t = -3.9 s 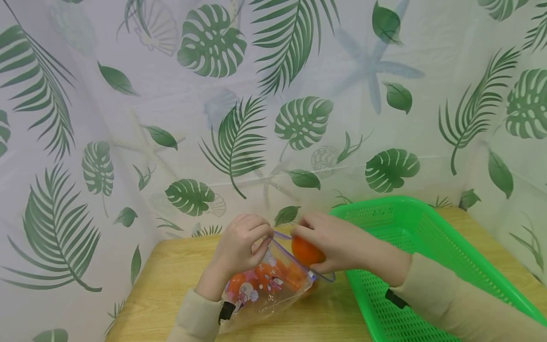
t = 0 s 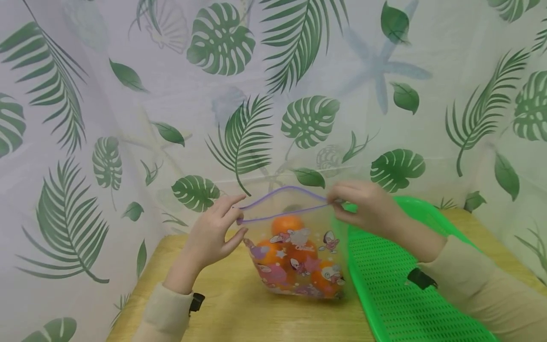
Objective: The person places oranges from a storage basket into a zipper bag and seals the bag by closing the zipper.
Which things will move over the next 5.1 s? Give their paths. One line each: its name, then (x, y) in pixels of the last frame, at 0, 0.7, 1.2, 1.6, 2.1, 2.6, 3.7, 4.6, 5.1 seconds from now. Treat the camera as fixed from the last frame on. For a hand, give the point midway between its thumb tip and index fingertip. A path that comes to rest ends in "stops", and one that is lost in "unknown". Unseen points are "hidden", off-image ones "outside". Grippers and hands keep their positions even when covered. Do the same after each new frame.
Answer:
orange: (288, 229) (292, 235) (293, 234) (292, 236) (293, 239) (295, 240) (296, 239) hidden hidden
left hand: (255, 220) (250, 216) (249, 208) (247, 211) (247, 212) (263, 208) (311, 199) (336, 197) (341, 196)
right hand: (336, 202) (345, 199) (349, 197) (347, 201) stops

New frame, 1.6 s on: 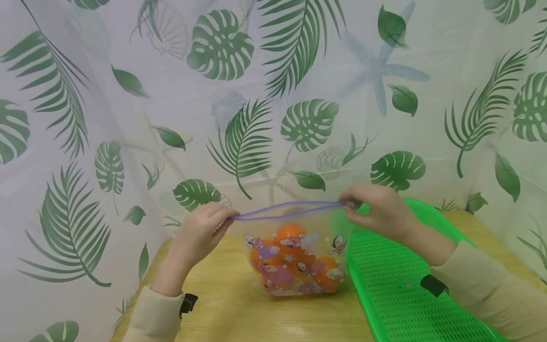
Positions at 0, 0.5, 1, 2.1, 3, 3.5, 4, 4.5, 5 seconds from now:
left hand: (247, 214) (247, 215) (262, 211) (310, 201) (336, 199) (341, 198) (342, 196) (340, 197) (338, 201)

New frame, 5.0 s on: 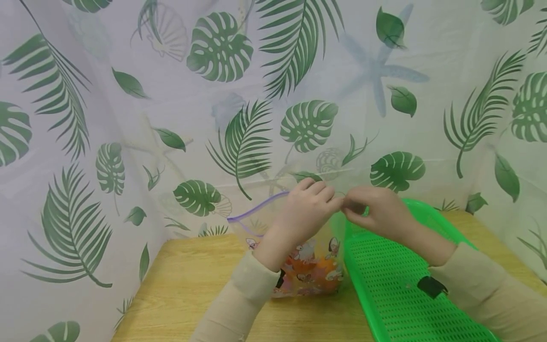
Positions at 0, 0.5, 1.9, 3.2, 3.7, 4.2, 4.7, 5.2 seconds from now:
left hand: (337, 201) (320, 200) (286, 208) (253, 211) (242, 213) (241, 214) (243, 219) (243, 221)
right hand: (347, 208) (349, 207) (352, 208) (354, 207) (356, 207) (354, 206) (351, 207) (343, 226)

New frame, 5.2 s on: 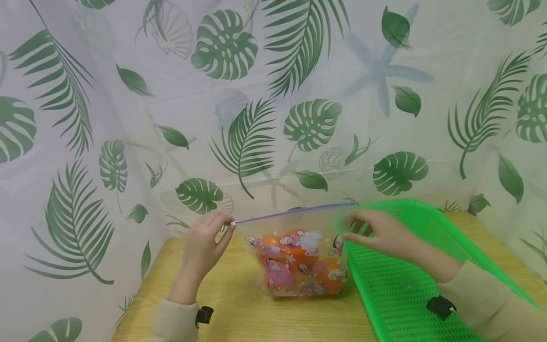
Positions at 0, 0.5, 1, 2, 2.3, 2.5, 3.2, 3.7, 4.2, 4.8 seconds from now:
clear printed zipper bag with purple zip: (299, 251) (299, 250) (299, 251) (297, 273) (296, 278) (295, 278) (294, 278) (289, 277) (288, 278) hidden
left hand: (246, 220) (256, 228) (268, 237) (259, 243) (259, 249) (260, 249) (262, 254) (267, 264) (277, 278) unknown
right hand: (346, 226) (346, 227) (345, 226) (339, 233) (337, 238) (337, 238) (342, 235) (329, 263) (323, 287) unknown

